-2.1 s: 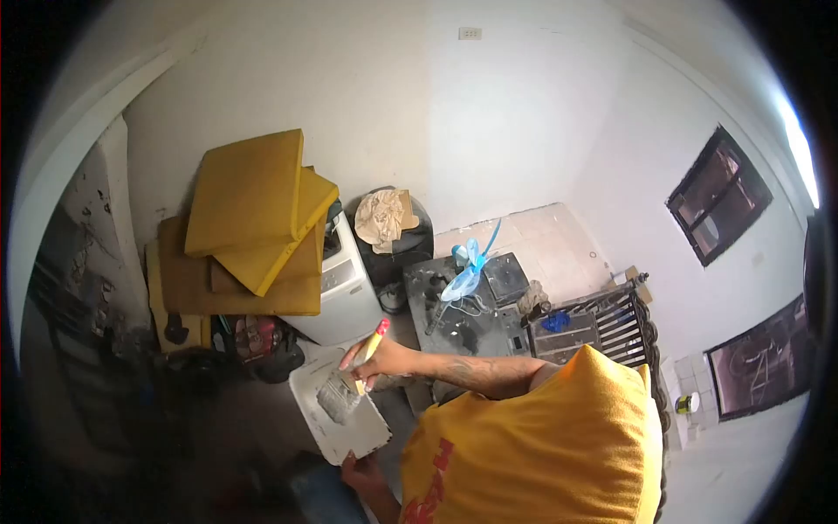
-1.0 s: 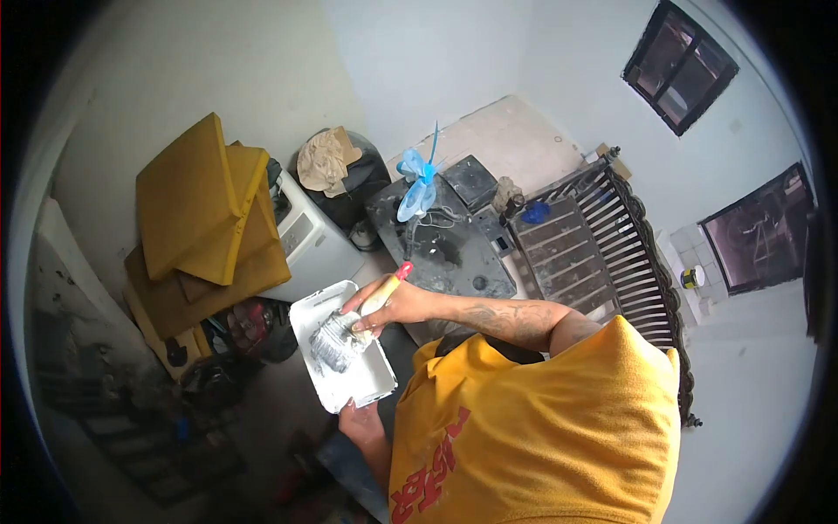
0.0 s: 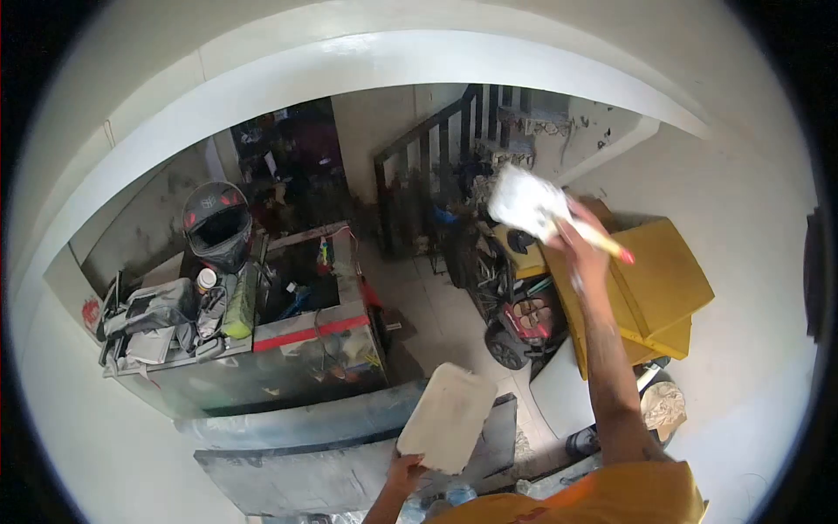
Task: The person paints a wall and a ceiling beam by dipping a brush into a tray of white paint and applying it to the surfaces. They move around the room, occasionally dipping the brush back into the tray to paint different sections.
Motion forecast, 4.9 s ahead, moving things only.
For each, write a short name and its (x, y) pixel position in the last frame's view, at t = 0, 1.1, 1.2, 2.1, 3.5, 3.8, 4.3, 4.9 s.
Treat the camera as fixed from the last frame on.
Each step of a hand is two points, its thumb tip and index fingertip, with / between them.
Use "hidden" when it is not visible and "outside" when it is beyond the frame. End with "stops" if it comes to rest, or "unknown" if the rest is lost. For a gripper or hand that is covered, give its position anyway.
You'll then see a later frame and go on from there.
paint brush with yellow red-tipped handle: (555, 217) (490, 224) (493, 320) (547, 397) (514, 69) (358, 74) (415, 60) (366, 59)
black paint tray coated white inside: (446, 418) (391, 433) (408, 429) (489, 421) (389, 434) (377, 431) (385, 432) (385, 426)
left hand: (419, 456)/(418, 440) (369, 474)/(365, 458) (383, 467)/(380, 448) (463, 451)/(463, 441) (368, 474)/(368, 456) (359, 473)/(356, 453) (367, 475)/(366, 454) (364, 470)/(365, 450)
right hand: (565, 225)/(567, 203) (501, 233)/(503, 204) (509, 324)/(505, 301) (555, 399)/(554, 387) (507, 73)/(513, 54) (357, 94)/(344, 71) (410, 62)/(416, 52) (366, 80)/(357, 56)

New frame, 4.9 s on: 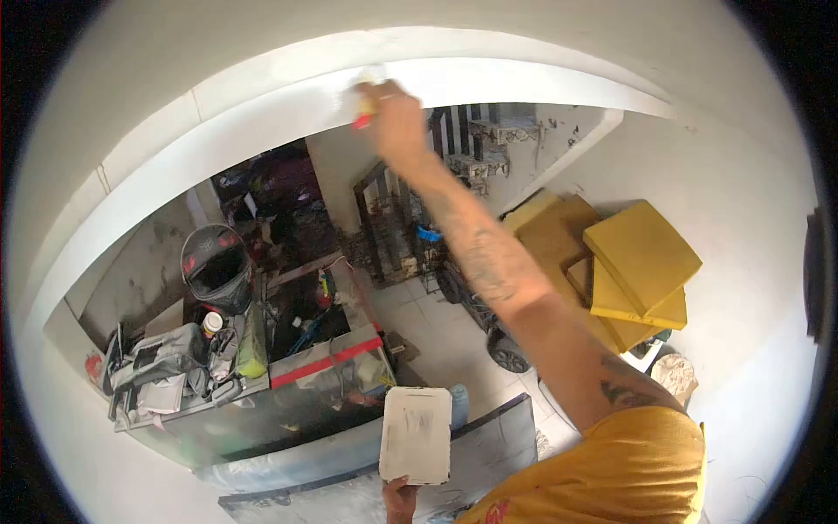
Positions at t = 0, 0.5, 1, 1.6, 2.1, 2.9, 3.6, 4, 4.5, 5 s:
paint brush with yellow red-tipped handle: (367, 94) (445, 84) (614, 340) (653, 521) (656, 459) (694, 394) (675, 381) (632, 337) (696, 285) (661, 308)
black paint tray coated white inside: (415, 435) (436, 436) (497, 420) (588, 431) (595, 433) (645, 378) (635, 387) (566, 357) (572, 324) (591, 333)
left hand: (403, 480)/(399, 461) (413, 481)/(413, 463) (455, 448)/(461, 435) (549, 429)/(559, 427) (564, 439)/(569, 437) (610, 390)/(609, 386) (607, 395)/(608, 395) (549, 375)/(546, 371) (549, 335)/(550, 333) (556, 322)/(561, 323)
right hand: (368, 114)/(359, 92) (442, 87)/(445, 75) (620, 338)/(623, 331) outside (658, 461)/(660, 455) (691, 400)/(694, 389) (673, 387)/(676, 378) (633, 342)/(631, 332) (691, 264)/(689, 256) (667, 313)/(673, 311)

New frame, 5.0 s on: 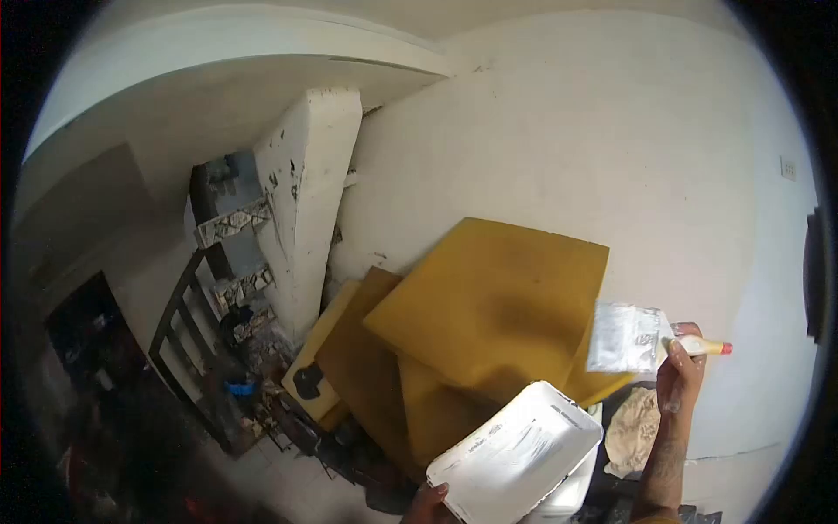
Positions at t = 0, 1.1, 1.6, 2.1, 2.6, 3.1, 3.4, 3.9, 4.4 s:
paint brush with yellow red-tipped handle: (655, 342) (479, 468) outside outside (462, 501) (439, 510) (425, 519) (441, 467) (432, 502)
black paint tray coated white inside: (515, 458) (453, 471) outside outside (433, 501) (426, 519) outside (407, 513) (408, 518)
left hand: (436, 482)/(447, 468) (396, 514)/(405, 490) outside outside outside outside outside outside outside
right hand: (678, 343)/(679, 328) (484, 493)/(474, 464) outside/(417, 506) outside (458, 513)/(459, 499) (438, 517)/(435, 504) outside/(422, 512) (458, 449)/(451, 450) (424, 506)/(436, 490)

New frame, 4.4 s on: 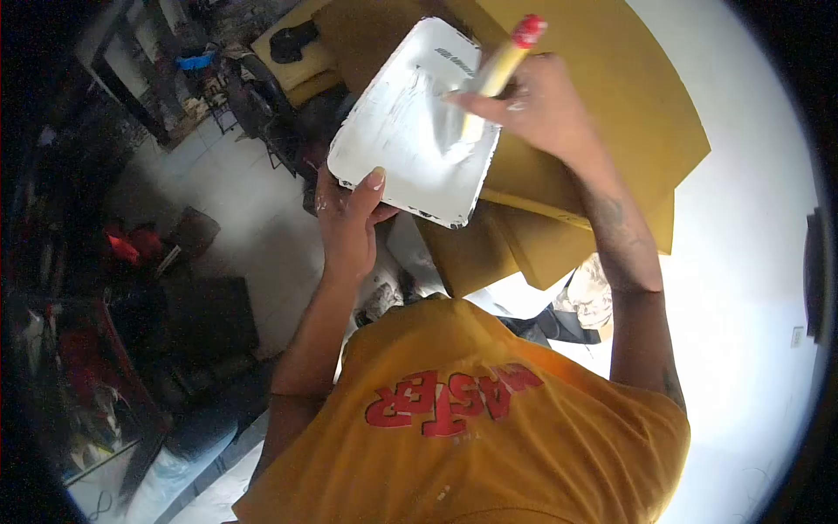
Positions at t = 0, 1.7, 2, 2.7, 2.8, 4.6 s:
paint brush with yellow red-tipped handle: (474, 102) (745, 130) (769, 142) (763, 123) (761, 123) hidden
black paint tray coated white inside: (416, 124) (545, 51) (652, 88) (697, 96) (696, 96) hidden
left hand: (376, 172)/(359, 148) outside outside/(607, 15) (660, 7)/(663, 29) (660, 8)/(662, 30) unknown
right hand: (463, 101)/(485, 87) (760, 128)/(755, 125) (785, 146)/(780, 145) (775, 126)/(768, 127) (774, 127)/(767, 127) unknown

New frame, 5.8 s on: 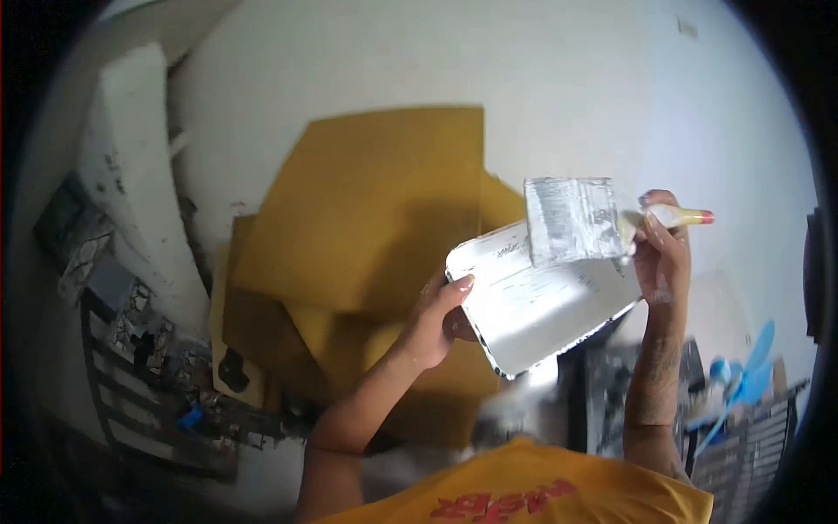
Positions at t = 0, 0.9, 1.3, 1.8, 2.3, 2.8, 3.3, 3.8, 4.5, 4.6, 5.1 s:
paint brush with yellow red-tipped handle: (615, 220) (484, 60) outside outside (434, 68) outside outside outside outside outside outside
black paint tray coated white inside: (543, 296) (448, 133) (443, 154) (409, 148) (363, 136) (431, 160) stops
left hand: (463, 282)/(480, 263) (382, 130)/(398, 132) (388, 144)/(404, 147) (348, 148)/(369, 145) (324, 150)/(323, 143) (376, 168)/(393, 164) stops
right hand: (651, 217)/(645, 200) (524, 32)/(502, 37) outside outside (470, 3)/(461, 10) outside outside outside outside outside outside

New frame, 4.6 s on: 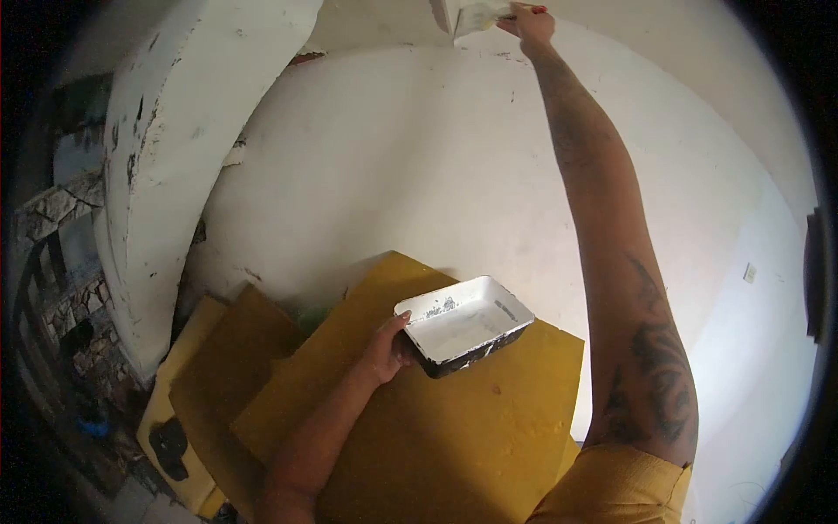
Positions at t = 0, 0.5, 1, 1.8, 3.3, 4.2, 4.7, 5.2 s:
paint brush with yellow red-tipped handle: (495, 16) (487, 14) (513, 7) (489, 4) (482, 7) outside hidden outside
right hand: (511, 4)/(509, 7) (502, 4)/(502, 6) outside outside outside outside unknown

